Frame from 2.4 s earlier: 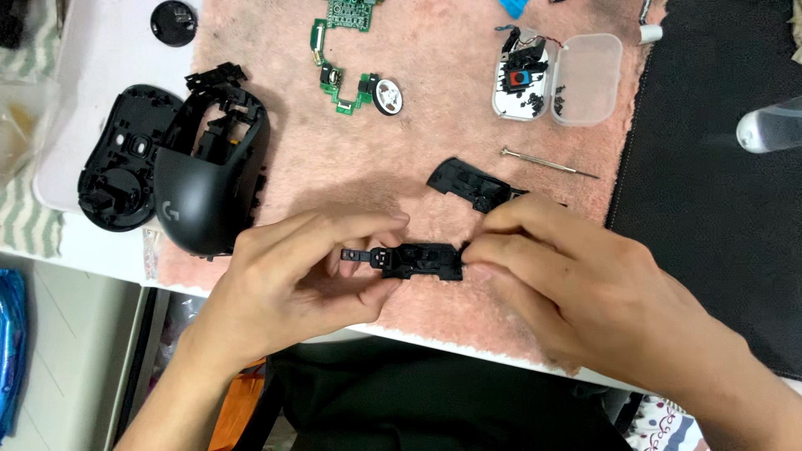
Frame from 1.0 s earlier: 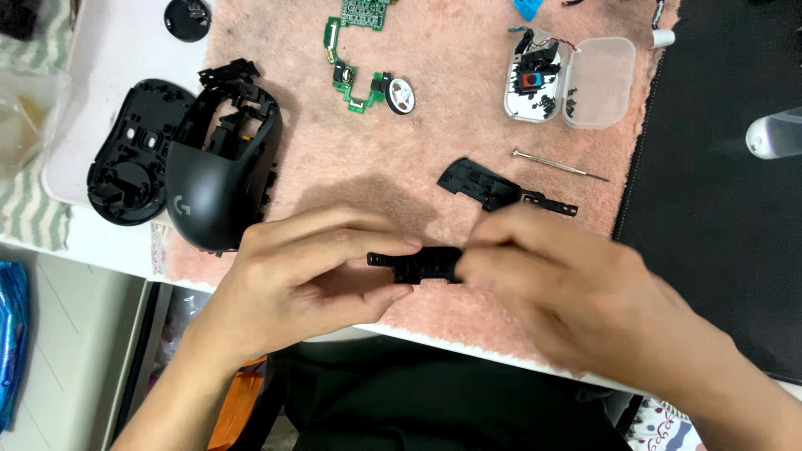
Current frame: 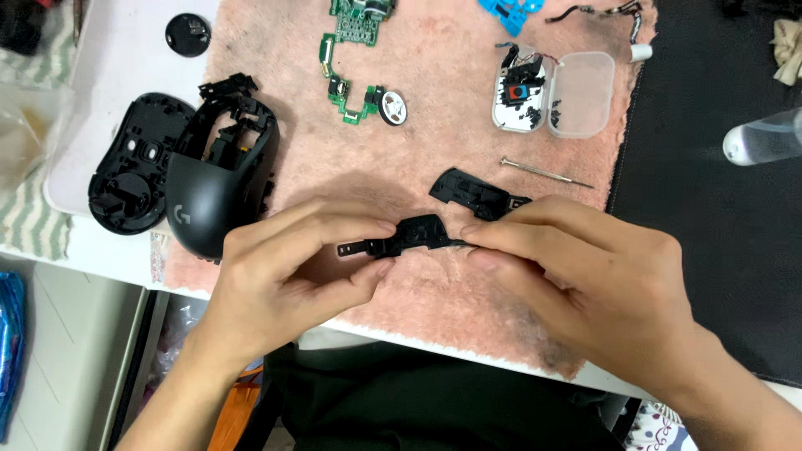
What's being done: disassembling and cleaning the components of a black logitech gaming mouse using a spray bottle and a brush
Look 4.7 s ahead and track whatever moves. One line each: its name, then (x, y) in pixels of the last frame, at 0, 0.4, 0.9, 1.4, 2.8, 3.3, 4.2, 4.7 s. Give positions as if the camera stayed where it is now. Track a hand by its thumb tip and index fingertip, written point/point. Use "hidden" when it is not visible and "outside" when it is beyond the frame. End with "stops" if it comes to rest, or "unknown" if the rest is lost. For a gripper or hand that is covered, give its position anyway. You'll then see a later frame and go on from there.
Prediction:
black mouse button cover: (403, 237) (400, 255) (406, 272) (404, 286) (399, 277) stops
small black cleaning brush: (461, 243) (462, 245) (462, 247) (463, 250) (457, 249) (456, 243) (432, 239) (420, 236)
left hand: (389, 264)/(388, 233) (397, 284)/(395, 243) (390, 297)/(406, 253) (393, 319)/(417, 207) (389, 310)/(404, 185) (389, 309)/(407, 186) (384, 308)/(402, 170) (391, 309)/(406, 174)
right hand: (485, 252)/(466, 233) (455, 272)/(448, 260) (458, 255)/(451, 253) (447, 258)/(444, 243) (432, 239)/(413, 231) (444, 238)/(429, 238) (430, 250)/(403, 235) (439, 244)/(424, 234)

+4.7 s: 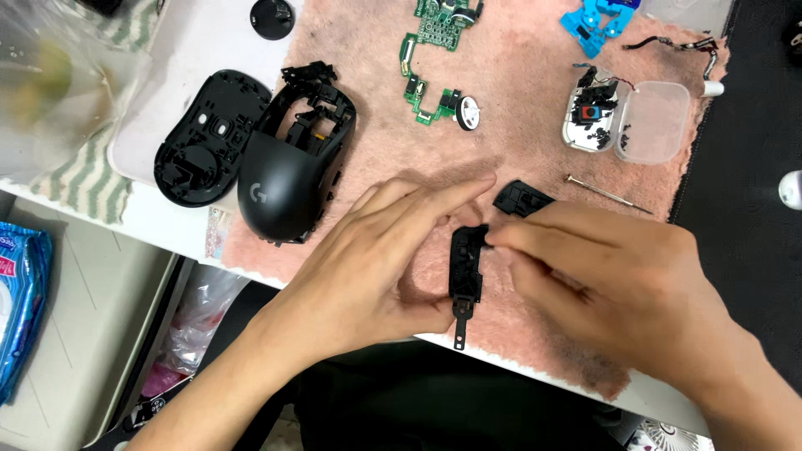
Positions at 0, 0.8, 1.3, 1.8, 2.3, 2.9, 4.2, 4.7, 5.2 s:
black mouse button cover: (465, 277) (461, 279) (454, 294) (452, 300) (456, 292) (457, 283) stops
small black cleaning brush: (491, 241) (512, 255) (487, 249) (478, 254) (485, 248) hidden (522, 286) (531, 271) (529, 268)
left hand: (448, 309)/(491, 178) (456, 307)/(490, 184) (442, 316)/(482, 182) (442, 315)/(463, 160) (441, 314)/(466, 159) (449, 317)/(472, 159) stops
right hand: (510, 250)/(496, 239) (494, 239)/(475, 242) (564, 288)/(460, 236) (565, 251)/(468, 255) (561, 279)/(452, 269) (502, 288)/(504, 298) (492, 272)/(479, 268) (500, 252)/(483, 245) (503, 249)/(486, 242)

